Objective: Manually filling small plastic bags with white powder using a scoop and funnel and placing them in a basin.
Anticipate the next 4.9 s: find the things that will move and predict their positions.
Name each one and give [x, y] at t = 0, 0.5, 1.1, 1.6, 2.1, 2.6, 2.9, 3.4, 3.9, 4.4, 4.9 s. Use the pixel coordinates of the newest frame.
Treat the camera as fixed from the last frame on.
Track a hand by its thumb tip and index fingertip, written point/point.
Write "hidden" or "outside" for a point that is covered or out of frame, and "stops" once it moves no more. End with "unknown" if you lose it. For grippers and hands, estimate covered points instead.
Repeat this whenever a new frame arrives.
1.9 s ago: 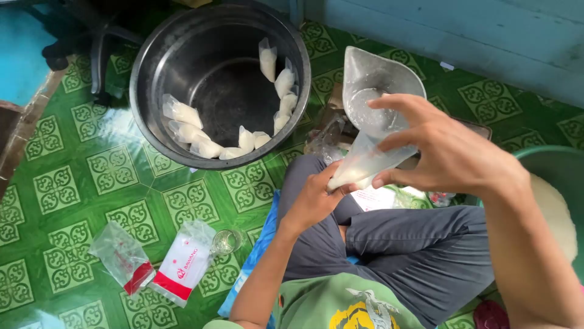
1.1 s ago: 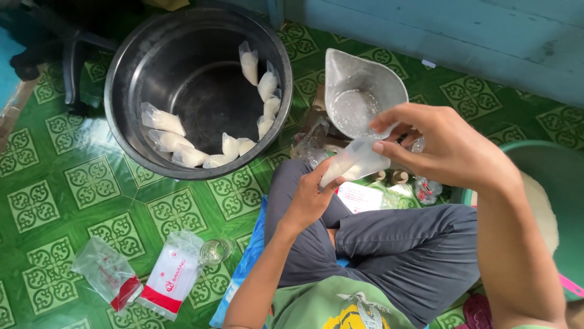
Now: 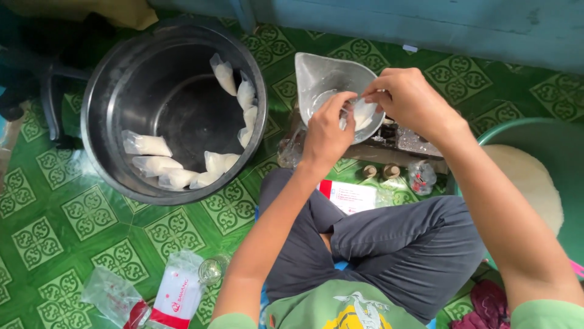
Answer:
left hand: [350, 115]/[356, 95] [346, 123]/[352, 107] [364, 124]/[356, 108] [361, 124]/[362, 107] [369, 117]/[365, 98] [371, 117]/[357, 112] [358, 115]/[358, 118] [362, 112]/[365, 109] [359, 113]/[364, 95] [351, 114]/[357, 113] [353, 120]/[356, 115]
right hand: [371, 95]/[370, 97] [363, 99]/[365, 100] [375, 101]/[369, 91] [382, 104]/[375, 93] [374, 110]/[378, 101] [373, 109]/[375, 105] [377, 109]/[377, 104] [368, 112]/[375, 105] [366, 105]/[373, 104] [375, 110]/[376, 97] [365, 113]/[368, 101]

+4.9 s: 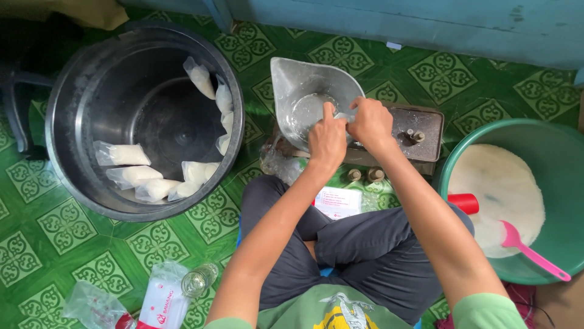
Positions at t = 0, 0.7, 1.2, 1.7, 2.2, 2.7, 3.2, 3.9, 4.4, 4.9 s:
red plastic scoop cup: [463, 203] [463, 203] [463, 203] [463, 203] [463, 203] [470, 204] [500, 195] [510, 200] [530, 190] [515, 143]
left hand: [338, 133]/[342, 127] [339, 133]/[342, 119] [354, 134]/[350, 118] [349, 141]/[349, 122] [340, 175]/[342, 169] [297, 228]/[286, 207] [291, 222]/[279, 203] [289, 219]/[277, 200] [289, 222]/[275, 203] [295, 213]/[288, 198]
right hand: [351, 124]/[355, 110] [359, 120]/[355, 117] [360, 119]/[361, 113] [357, 121]/[361, 113] [434, 137]/[438, 134] [472, 205]/[483, 193] [488, 207]/[513, 188] [515, 209]/[534, 197] [542, 198]/[559, 185] [529, 149]/[546, 131]

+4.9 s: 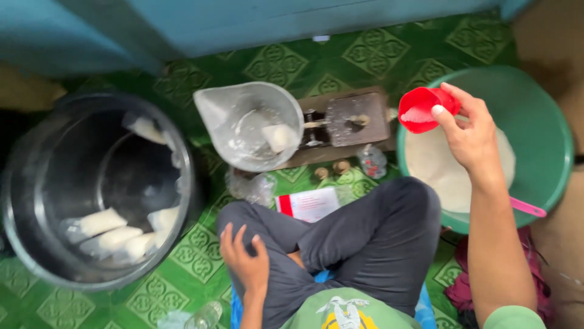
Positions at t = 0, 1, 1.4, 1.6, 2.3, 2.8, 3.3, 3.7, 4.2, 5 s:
red plastic scoop cup: [427, 108] [282, 122] [279, 122] [279, 121] [278, 122] [277, 124] [311, 118] [427, 120] [458, 166] [473, 167]
left hand: [257, 240]/[245, 229] [278, 161]/[278, 144] [279, 160]/[278, 147] [279, 161]/[278, 149] [271, 161]/[258, 121] [271, 162]/[258, 120] [260, 169]/[249, 130] [253, 226]/[257, 214] [258, 248]/[239, 233] [258, 245]/[240, 231]
right hand: [437, 112]/[446, 90] [282, 144]/[278, 107] [282, 147]/[273, 112] [282, 146]/[272, 111] [283, 147]/[269, 114] [281, 148]/[266, 117] [311, 131]/[320, 95] [437, 134]/[449, 106] [445, 174]/[465, 159] [476, 175]/[490, 157]

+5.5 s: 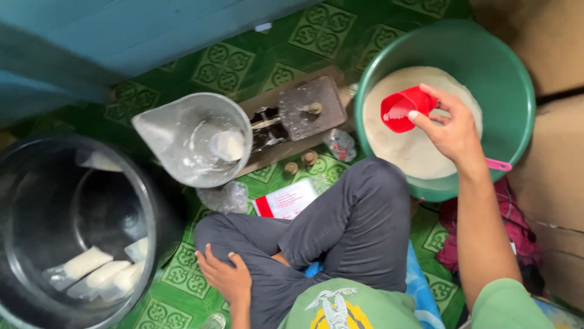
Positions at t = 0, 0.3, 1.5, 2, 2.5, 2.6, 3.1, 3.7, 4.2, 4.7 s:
red plastic scoop cup: [407, 108] [346, 101] [207, 135] [213, 136] [204, 140] [204, 141] [206, 140] [271, 116] [401, 127] [404, 133]
right hand: [414, 118]/[422, 89] [355, 114]/[357, 77] [214, 159]/[197, 126] [215, 155]/[209, 117] [213, 164]/[193, 131] [213, 165]/[191, 132] [215, 163]/[194, 130] [281, 126]/[280, 93] [402, 135]/[426, 115] [390, 144]/[420, 125]

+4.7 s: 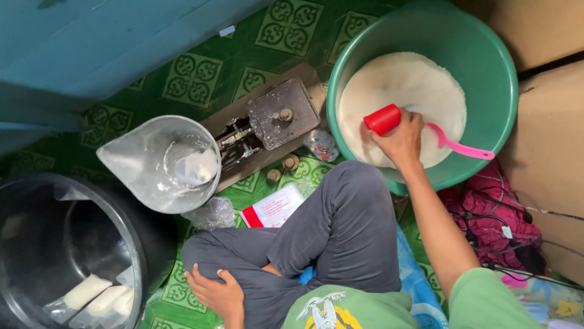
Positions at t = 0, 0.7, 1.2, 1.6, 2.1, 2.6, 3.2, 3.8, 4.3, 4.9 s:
red plastic scoop cup: [383, 120] [394, 122] [360, 108] [234, 132] [144, 176] [139, 182] [143, 182] [218, 151] [394, 109] [375, 137]
left hand: [220, 274]/[196, 267] [216, 272]/[191, 266] [217, 276]/[190, 272] [216, 277]/[189, 274] [216, 280]/[187, 276] [215, 281]/[187, 277] [215, 280]/[187, 276] [215, 280]/[188, 276] [216, 280]/[191, 276] [217, 277]/[192, 272]
right hand: [371, 133]/[400, 110] [398, 129]/[415, 117] [371, 114]/[385, 95] [256, 136]/[267, 98] [169, 184]/[172, 140] [167, 188]/[164, 150] [171, 187]/[166, 150] [236, 151]/[254, 129] [388, 120]/[420, 99] [361, 150]/[390, 124]

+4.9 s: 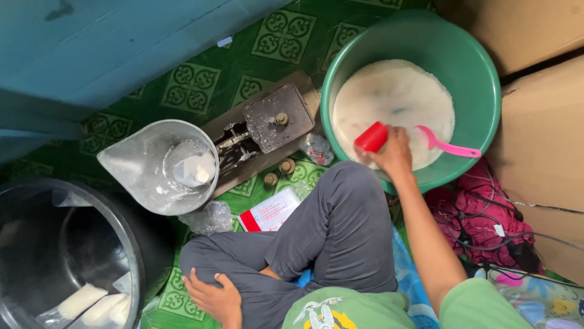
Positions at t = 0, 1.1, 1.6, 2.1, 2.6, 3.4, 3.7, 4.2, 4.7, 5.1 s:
small clear plastic bag of white powder: [196, 169] [196, 169] [200, 175] [200, 173] [203, 170] [193, 248] [214, 266] [231, 278] [201, 229] [203, 186]
left hand: [218, 278]/[193, 272] [219, 280]/[191, 276] [220, 281]/[193, 276] [219, 282]/[191, 278] [218, 283]/[189, 279] [223, 273]/[166, 274] [224, 296]/[195, 291] [220, 312]/[184, 301] [180, 288]/[138, 266] [168, 221]/[152, 205]
right hand: [359, 152]/[387, 126] [193, 166]/[180, 157] [170, 179]/[170, 177] [187, 180]/[187, 177] [191, 172]/[184, 166] [143, 299]/[132, 295] [170, 310]/[150, 279] [185, 314]/[184, 305] [175, 242]/[167, 237] [175, 193]/[166, 188]

